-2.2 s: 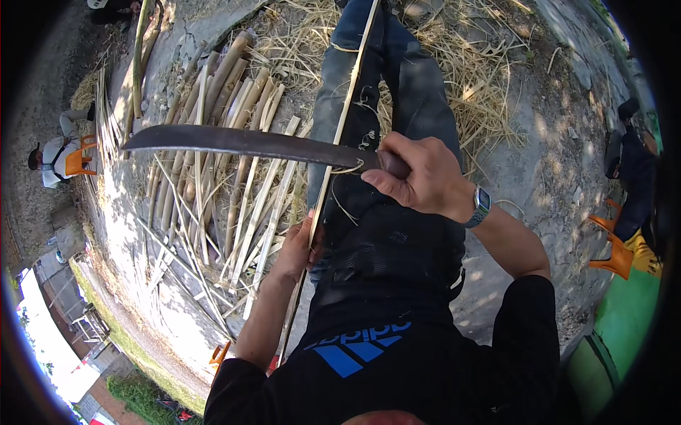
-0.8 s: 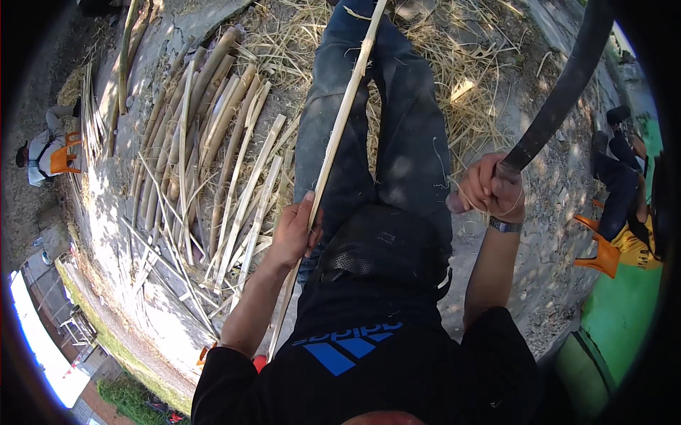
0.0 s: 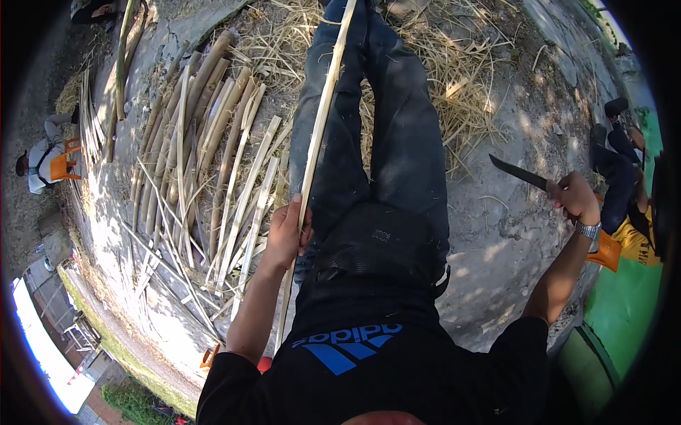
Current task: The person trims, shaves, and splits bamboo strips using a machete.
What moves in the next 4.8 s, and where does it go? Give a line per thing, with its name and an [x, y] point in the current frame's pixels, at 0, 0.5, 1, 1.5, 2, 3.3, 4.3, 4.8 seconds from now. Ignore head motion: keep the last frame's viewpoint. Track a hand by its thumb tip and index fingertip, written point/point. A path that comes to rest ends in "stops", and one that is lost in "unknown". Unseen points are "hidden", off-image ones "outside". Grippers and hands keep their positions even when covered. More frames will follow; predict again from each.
machete with dark blade: [534, 180] [425, 74] [292, 167] [289, 109] [294, 148] [336, 53] [310, 57] [287, 113]
long pale bamboo strip: [313, 154] [307, 158] [308, 151] [305, 165] [305, 173] [314, 162] [314, 162] [311, 156]
left hand: [294, 188]/[307, 219] [289, 193]/[301, 224] [288, 200]/[297, 231] [288, 214]/[299, 240] [284, 230]/[294, 256] [289, 221]/[294, 242] [290, 219]/[300, 244] [287, 223]/[296, 249]
right hand: [555, 189]/[561, 196] [429, 156]/[439, 145] [352, 186]/[364, 164] [347, 145]/[375, 141] [351, 139]/[379, 134] [393, 92]/[414, 112] [352, 88]/[381, 97] [350, 119]/[381, 116]

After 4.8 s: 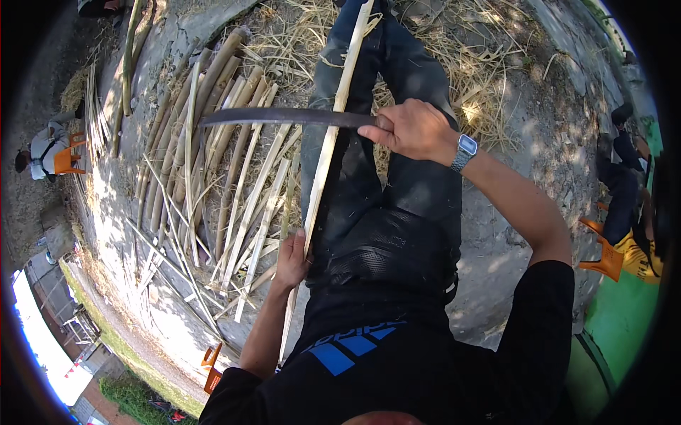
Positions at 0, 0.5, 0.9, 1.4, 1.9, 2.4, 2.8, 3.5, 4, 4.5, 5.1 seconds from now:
machete with dark blade: [303, 116] [465, 35] [306, 166] [304, 175] [316, 145] [312, 94] [456, 48] [370, 54] [312, 117] [338, 79] [354, 62]
long pale bamboo strip: [325, 159] [325, 173] [320, 188] [319, 196] [319, 184] [318, 178] [329, 167] [325, 161] [326, 158] [326, 164] [327, 148]
left hand: [299, 227]/[308, 253] [289, 254]/[298, 279] [294, 215]/[302, 252] [301, 222]/[310, 256] [291, 235]/[300, 263] [287, 237]/[296, 264] [303, 239]/[300, 256] [292, 215]/[294, 242] [301, 219]/[301, 229] [298, 212]/[303, 239] [299, 199]/[305, 232]
right hand: [368, 125]/[399, 122] [465, 42]/[464, 70] [359, 184]/[394, 182] [363, 171]/[394, 162] [368, 145]/[402, 146] [376, 104]/[407, 109] [453, 52]/[458, 75] [390, 89]/[396, 87] [371, 137]/[378, 130] [384, 106]/[388, 104] [389, 96]/[387, 102]

